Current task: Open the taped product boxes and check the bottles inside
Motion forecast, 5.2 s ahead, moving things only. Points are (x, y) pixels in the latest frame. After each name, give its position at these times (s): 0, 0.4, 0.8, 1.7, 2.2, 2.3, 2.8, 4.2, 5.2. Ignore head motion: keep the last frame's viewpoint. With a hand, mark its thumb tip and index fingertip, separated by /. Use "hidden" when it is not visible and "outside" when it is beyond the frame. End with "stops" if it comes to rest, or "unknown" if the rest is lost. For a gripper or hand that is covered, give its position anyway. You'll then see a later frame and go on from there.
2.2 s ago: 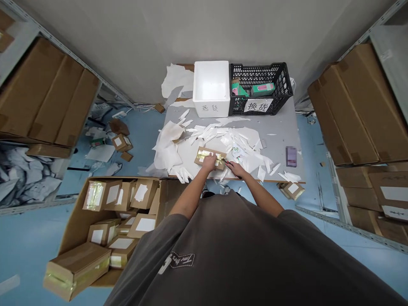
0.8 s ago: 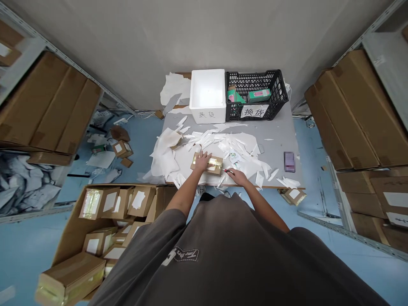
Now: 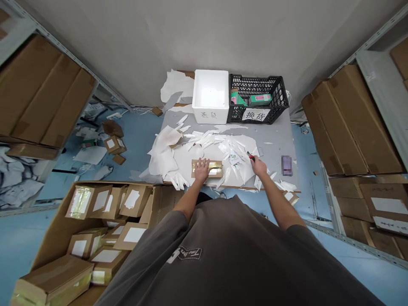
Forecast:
red and black utility knife: (252, 158) (226, 171) (220, 151) (225, 169) (226, 174) (225, 173) (225, 179) (225, 174) (221, 172)
left hand: (211, 168)/(209, 159) (211, 165)/(207, 158) (205, 174)/(203, 166) (210, 182)/(212, 170) (210, 182)/(212, 169) (210, 182)/(212, 169) (210, 182)/(211, 171) stops
right hand: (248, 160)/(249, 159) (218, 172)/(225, 169) (214, 154)/(220, 151) (221, 169)/(222, 169) (223, 175)/(224, 175) (223, 175)/(224, 176) (221, 177)/(222, 180) (219, 175)/(225, 180) (217, 174)/(222, 176)

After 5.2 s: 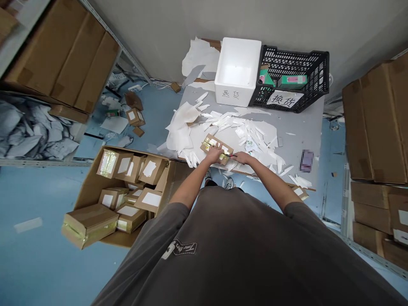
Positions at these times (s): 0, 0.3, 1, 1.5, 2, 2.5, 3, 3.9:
red and black utility knife: (235, 156) (237, 157) (238, 157) (235, 156) (235, 160) (234, 160) (235, 159) (241, 161)
right hand: (230, 158)/(234, 161) (231, 158)/(235, 162) (233, 157)/(237, 162) (233, 162)/(236, 161) (233, 165)/(237, 164) (233, 165)/(237, 163) (234, 164)/(237, 164) (239, 165)/(242, 167)

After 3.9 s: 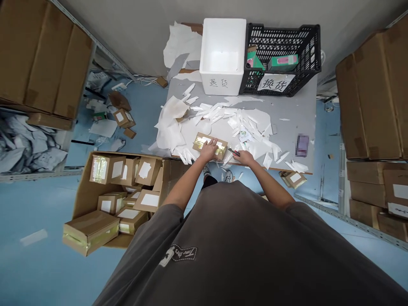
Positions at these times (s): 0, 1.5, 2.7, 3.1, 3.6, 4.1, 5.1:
small cardboard box with yellow tape: (210, 147) (205, 143) (205, 142) (209, 146) (209, 145) (209, 147) (220, 145)
red and black utility knife: (237, 153) (263, 151) (260, 154) (241, 153) (232, 151) (253, 140) (236, 148)
left hand: (217, 160)/(218, 151) (212, 157)/(213, 149) (212, 155)/(213, 147) (218, 148)/(216, 139) (216, 143)/(213, 135) (217, 146)/(215, 138) (221, 147)/(212, 138)
right hand: (234, 157)/(238, 158) (267, 154)/(267, 154) (257, 146)/(259, 150) (236, 151)/(240, 156) (229, 153)/(230, 152) (254, 145)/(257, 145) (228, 141)/(230, 144)

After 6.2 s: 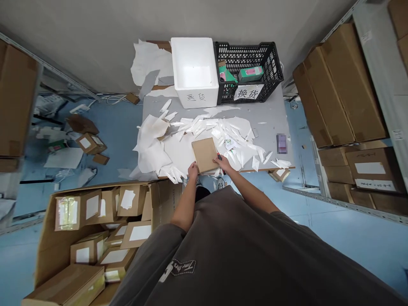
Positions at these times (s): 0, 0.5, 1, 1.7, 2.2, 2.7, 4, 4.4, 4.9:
red and black utility knife: (220, 158) (225, 159) (215, 166) (209, 143) (206, 145) hidden (225, 148) (231, 162) (230, 164)
right hand: (214, 156)/(216, 158) (220, 156)/(221, 160) (207, 160)/(210, 163) (205, 145)/(207, 147) (203, 149)/(206, 147) unknown

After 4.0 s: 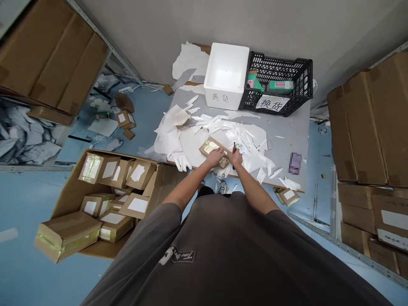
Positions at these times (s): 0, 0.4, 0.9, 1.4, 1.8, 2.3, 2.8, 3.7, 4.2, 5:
red and black utility knife: (234, 151) (236, 166) (235, 168) (234, 169) (233, 175) (235, 167) (233, 164) (233, 161) (233, 159) (235, 163)
left hand: (218, 163)/(224, 156) (216, 165)/(222, 157) (217, 165)/(223, 157) (216, 165)/(222, 158) (216, 166)/(223, 157) (219, 160)/(223, 147) (221, 158)/(223, 148) (216, 156)/(212, 147) (214, 162)/(222, 161) (217, 166)/(220, 155)
right hand: (226, 155)/(234, 152) (231, 161)/(231, 164) (229, 164)/(231, 167) (226, 165)/(229, 169) (224, 169)/(228, 174) (233, 164)/(233, 168) (231, 165)/(234, 164) unknown

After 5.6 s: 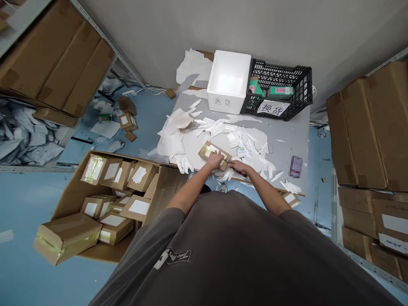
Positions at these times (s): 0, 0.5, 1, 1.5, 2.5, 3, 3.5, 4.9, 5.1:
small cardboard box with yellow tape: (215, 156) (214, 155) (214, 156) (215, 156) (215, 156) (215, 158) (213, 157) (202, 154) (204, 153)
red and black utility knife: (235, 166) (233, 171) (235, 173) (240, 170) (234, 169) (243, 165) hidden (249, 165) (251, 163)
left hand: (218, 169)/(222, 159) (218, 170)/(222, 160) (218, 169)/(222, 160) (221, 161)/(223, 152) (220, 157)/(223, 151) (220, 157)/(222, 152) (217, 159)/(215, 151) (200, 161)/(200, 161) (201, 159)/(198, 164)
right hand: (227, 166)/(233, 167) (226, 166)/(231, 168) (225, 167)/(231, 170) (234, 164)/(237, 169) (230, 168)/(231, 168) (241, 166)/(244, 166) unknown

